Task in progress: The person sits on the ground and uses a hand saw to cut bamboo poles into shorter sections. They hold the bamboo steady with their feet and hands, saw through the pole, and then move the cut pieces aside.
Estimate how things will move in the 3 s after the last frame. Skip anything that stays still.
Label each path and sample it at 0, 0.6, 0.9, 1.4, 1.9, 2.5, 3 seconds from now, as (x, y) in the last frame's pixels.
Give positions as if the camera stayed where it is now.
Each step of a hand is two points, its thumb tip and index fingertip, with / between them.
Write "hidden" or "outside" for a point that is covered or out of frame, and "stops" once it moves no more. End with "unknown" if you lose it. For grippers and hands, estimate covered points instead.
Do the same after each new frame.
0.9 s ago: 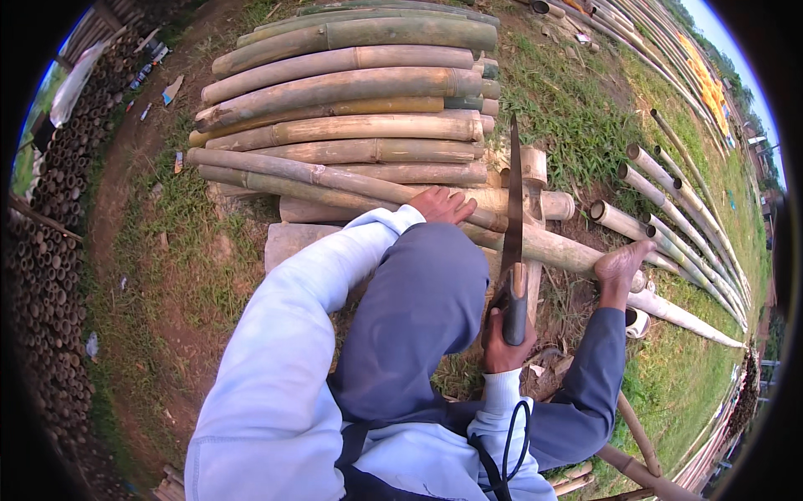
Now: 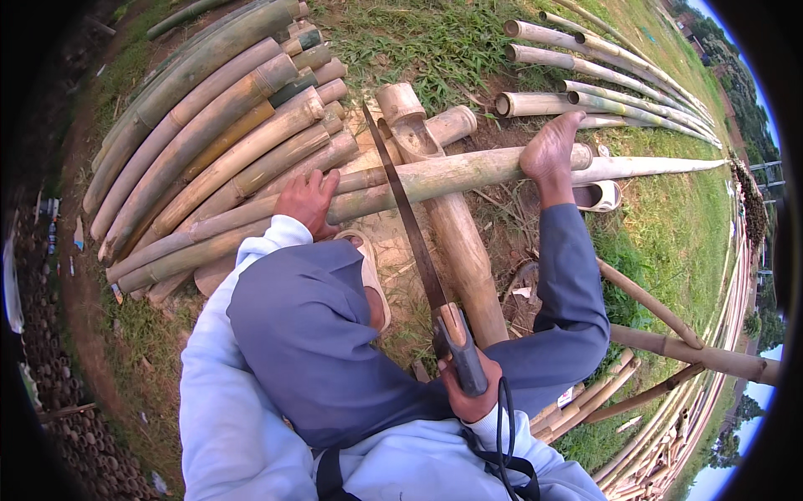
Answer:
hand saw with dark handle: (430, 282) (419, 249) (438, 254) (436, 248) (427, 215) (451, 290) (421, 197)
left hand: (331, 228)/(333, 174) (333, 232)/(334, 177) (354, 228)/(356, 181) (355, 233)/(356, 181) (355, 234)/(354, 181) (354, 234)/(352, 182) (362, 241)/(354, 185)
right hand: (438, 356)/(442, 334) (427, 330)/(432, 314) (441, 325)/(448, 314) (442, 330)/(448, 318) (434, 298)/(440, 286) (455, 354)/(458, 333) (430, 262)/(433, 244)

